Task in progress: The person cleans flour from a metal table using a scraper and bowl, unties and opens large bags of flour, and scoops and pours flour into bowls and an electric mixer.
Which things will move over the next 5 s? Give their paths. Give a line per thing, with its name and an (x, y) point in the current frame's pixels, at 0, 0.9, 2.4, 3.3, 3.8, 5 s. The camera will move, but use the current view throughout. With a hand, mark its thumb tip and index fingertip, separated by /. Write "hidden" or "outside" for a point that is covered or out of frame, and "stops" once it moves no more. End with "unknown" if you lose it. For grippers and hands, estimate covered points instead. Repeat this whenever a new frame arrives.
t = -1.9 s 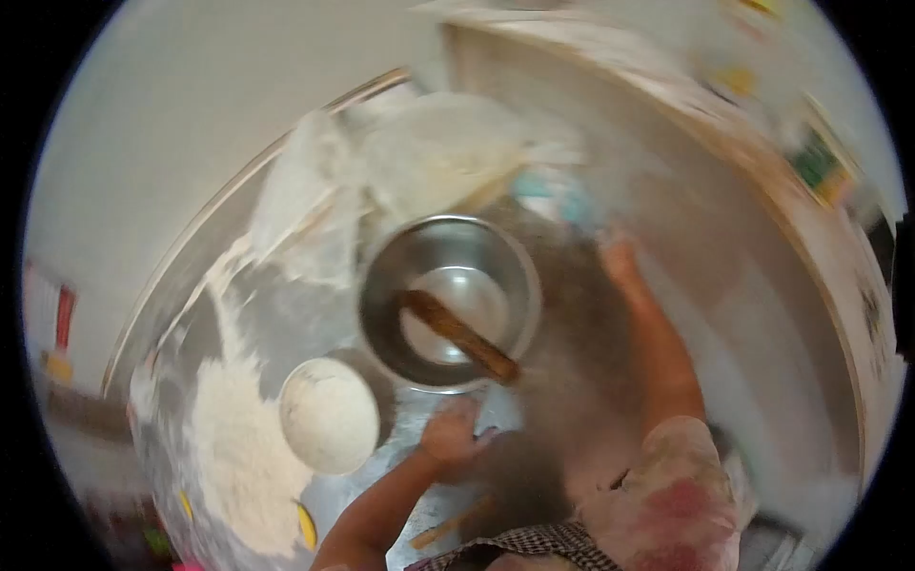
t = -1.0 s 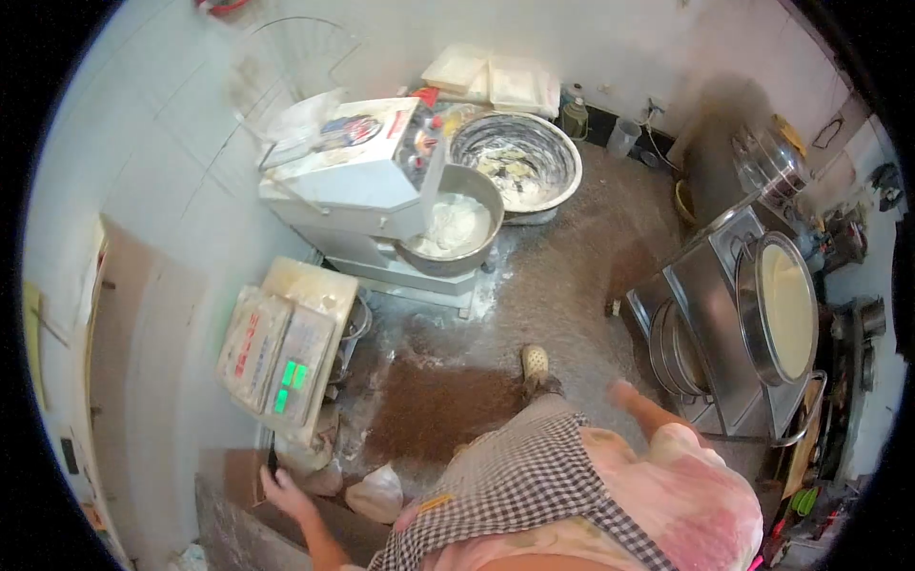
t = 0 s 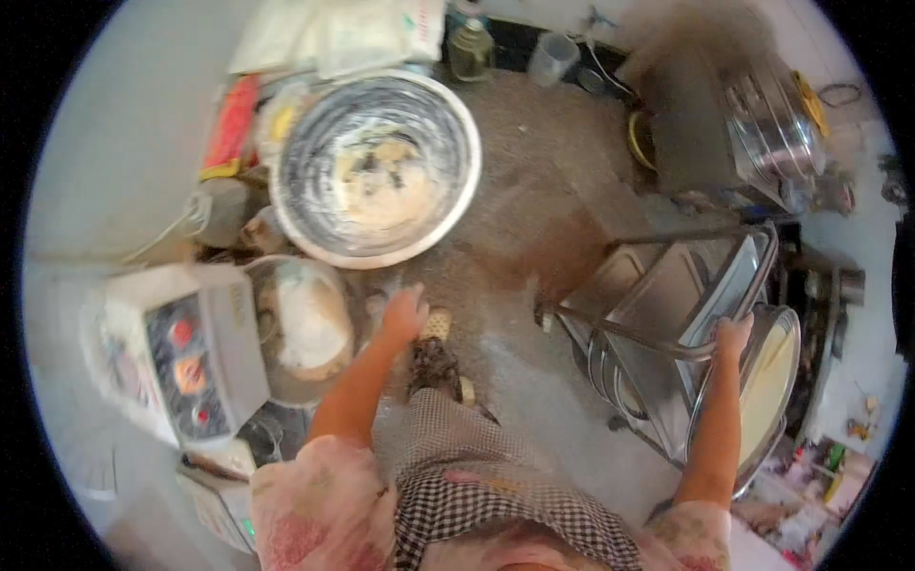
large flour-crusted metal basin: (376, 170) (404, 163) (564, 224) (584, 213) (584, 213) hidden
steel trolley cart: (672, 335) (669, 300) (678, 287) (692, 324) hidden hidden
white plastic tray: (274, 34) (274, 34) (274, 34) (274, 34) (274, 34) (342, 34)
white plastic tray: (360, 34) (360, 34) (360, 34) (360, 34) (360, 34) (413, 43)
left hand: (423, 306)/(418, 288) (498, 204)/(475, 192) (513, 295)/(521, 284) (377, 280)/(368, 265) (383, 206)/(375, 203) (351, 66)/(350, 71)
right hand: (724, 321)/(742, 309) (717, 347)/(731, 341) (697, 335)/(716, 329) (660, 328)/(668, 325) (604, 219)/(606, 220) (465, 56)/(471, 57)

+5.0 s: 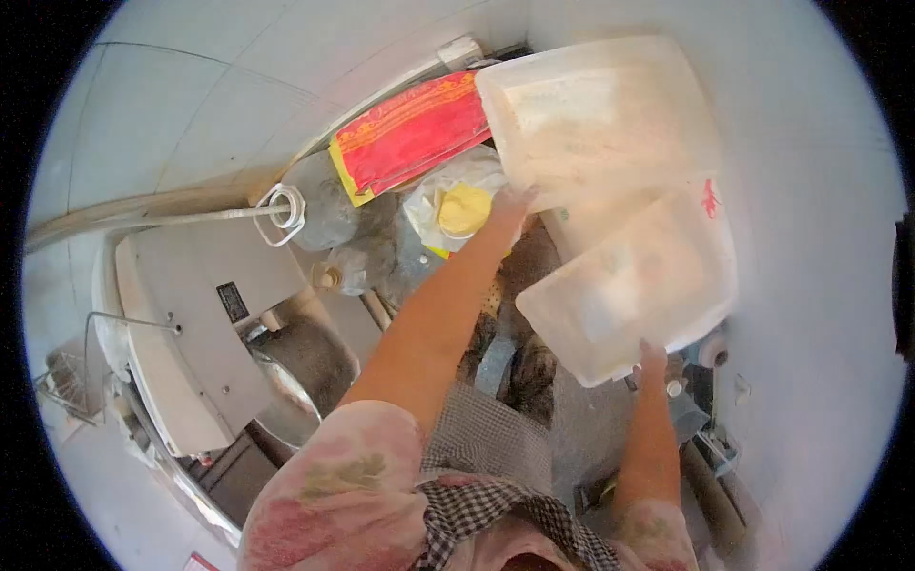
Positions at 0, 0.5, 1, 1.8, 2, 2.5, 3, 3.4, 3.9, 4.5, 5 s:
white plastic tray: (593, 121) (568, 150) (419, 136) (471, 131) stops
white plastic tray: (626, 288) (640, 336) (437, 125) (480, 99) stops
olive green thermos: (655, 352) (655, 352) (655, 352) (655, 352) (655, 352) (665, 349) (704, 382) (760, 342) stops
blue thermos with pink top: (710, 321) (710, 321) (710, 321) (710, 321) (710, 321) (710, 321) (710, 321) (710, 321) (673, 357) (694, 267) (694, 267)
white flour sack with red and green print: (686, 200) (686, 200) (686, 200) (686, 200) (686, 200) (686, 200) (686, 200) (686, 200) (686, 200) (696, 250) (716, 220)
left hand: (531, 191)/(526, 186) (471, 249)/(467, 243) (351, 216)/(356, 212) (465, 239)/(472, 244) (505, 229)/(505, 231) (563, 316)/(553, 311) (563, 323)/(552, 321) (564, 332)/(551, 328) (558, 314)/(551, 311) (628, 354)/(619, 349) (610, 369)/(598, 360)
right hand: (641, 341)/(647, 341) (648, 396)/(650, 385) (441, 199)/(445, 195) (620, 368)/(617, 369) (627, 372)/(623, 373) (623, 360)/(624, 359) (656, 381)/(655, 381) (675, 350)/(674, 352) (651, 367)/(650, 371) (716, 296)/(705, 295) (716, 314)/(714, 312)

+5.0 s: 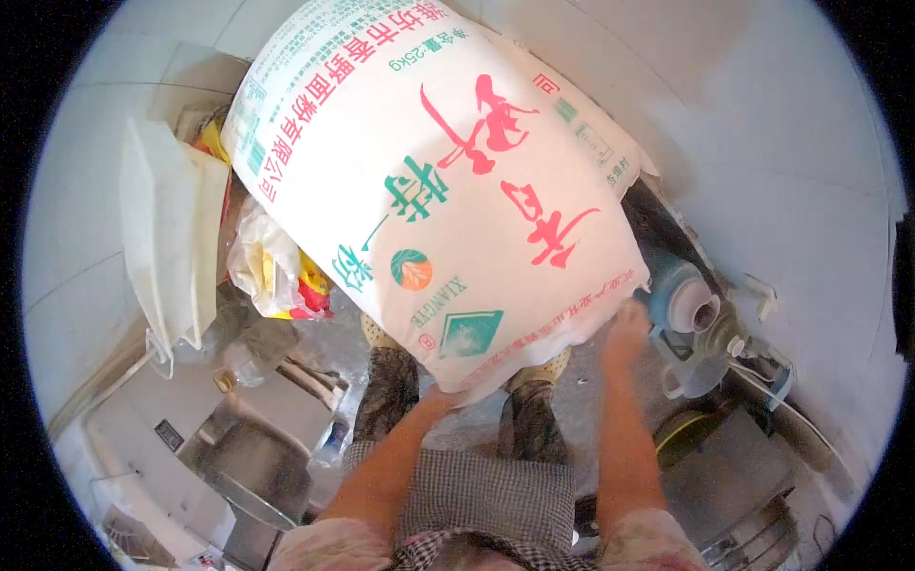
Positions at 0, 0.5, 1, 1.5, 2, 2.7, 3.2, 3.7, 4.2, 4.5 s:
white flour sack with red and green print: (436, 193) (441, 204) (446, 222) (424, 384) (367, 533) (325, 538) outside outside outside outside
left hand: (467, 392)/(463, 377) (457, 371)/(462, 367) (480, 415)/(476, 414) (417, 525)/(415, 515) (343, 557)/(346, 552) (304, 541)/(307, 537) outside outside outside outside
right hand: (625, 298)/(630, 291) (629, 225)/(623, 233) (650, 274)/(649, 262) (611, 455)/(634, 426) outside outside/(419, 570) outside outside outside outside

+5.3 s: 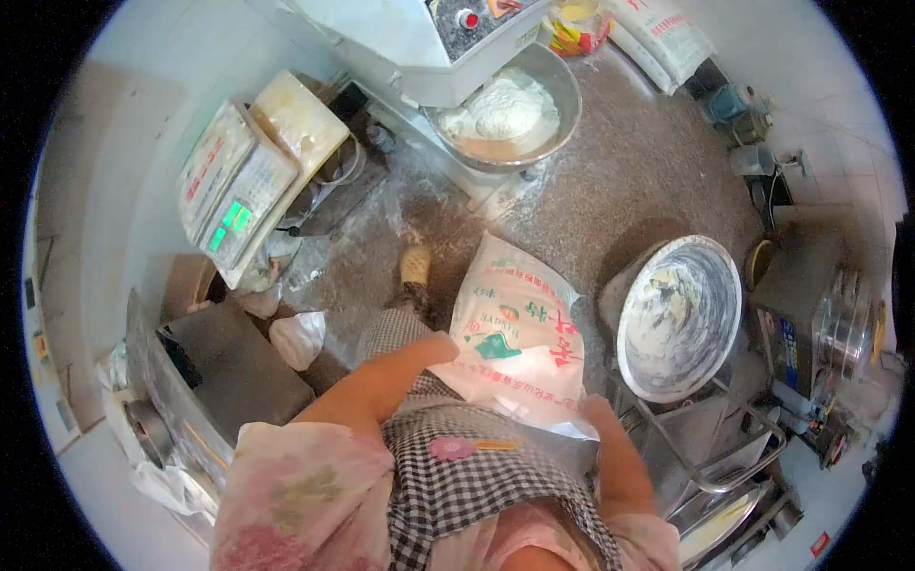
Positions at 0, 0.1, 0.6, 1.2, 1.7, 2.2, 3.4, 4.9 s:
white flour sack with red and green print: (515, 331) (509, 324) (382, 202) (375, 95) (389, 130) (384, 109) (293, 187) (337, 224)
left hand: (447, 355)/(445, 352) (440, 352)/(438, 349) (340, 196)/(341, 204) (337, 60)/(341, 64) (368, 82)/(369, 88) (364, 68)/(372, 68) (297, 187)/(297, 186) (340, 253)/(338, 253)
right hand: (571, 405)/(582, 405) (569, 396)/(579, 398) (451, 256)/(455, 256) (457, 122)/(449, 132) (455, 176)/(461, 192) (472, 139)/(472, 149) (413, 199)/(417, 202) (322, 262)/(316, 247)

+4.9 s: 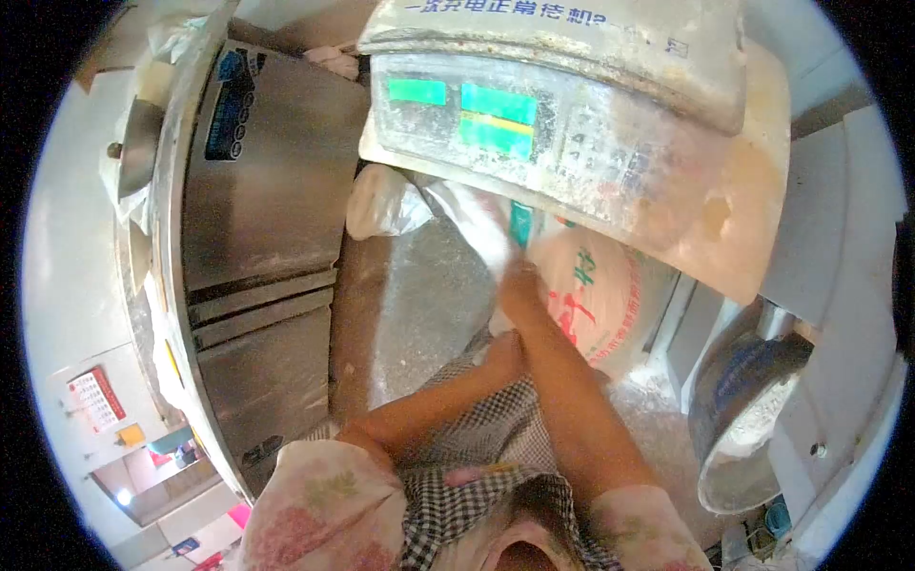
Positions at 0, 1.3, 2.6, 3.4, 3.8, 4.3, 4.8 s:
white flour sack with red and green print: (579, 293) (697, 338) (711, 507) (765, 477) (792, 537) (796, 474) (775, 495)
left hand: (535, 348)/(532, 329) (725, 309)/(698, 300) (747, 460)/(721, 454) (820, 398)/(791, 382) unknown
right hand: (500, 282)/(518, 251) (632, 419)/(611, 411) outside/(633, 556) (721, 544)/(700, 539) outside (743, 514)/(727, 513) (703, 545)/(692, 539)

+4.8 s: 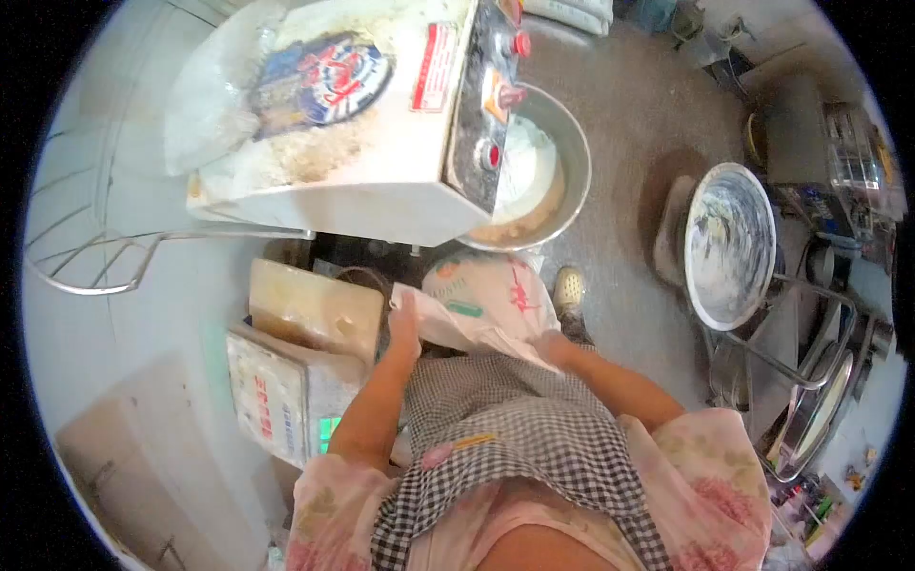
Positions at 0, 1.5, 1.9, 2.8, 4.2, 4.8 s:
white flour sack with red and green print: (483, 303) (458, 317) (443, 313) (441, 306) (478, 273) (484, 264)
left hand: (406, 292)/(415, 303) (452, 363)/(420, 361) (434, 320)/(410, 309) (430, 291)/(420, 284) (457, 262)/(448, 256) (463, 245)/(455, 235)
right hand: (531, 345)/(534, 348) (515, 324)/(518, 317) (472, 304)/(477, 299) (461, 312)/(461, 295) (508, 287)/(510, 268) (517, 253)/(526, 237)

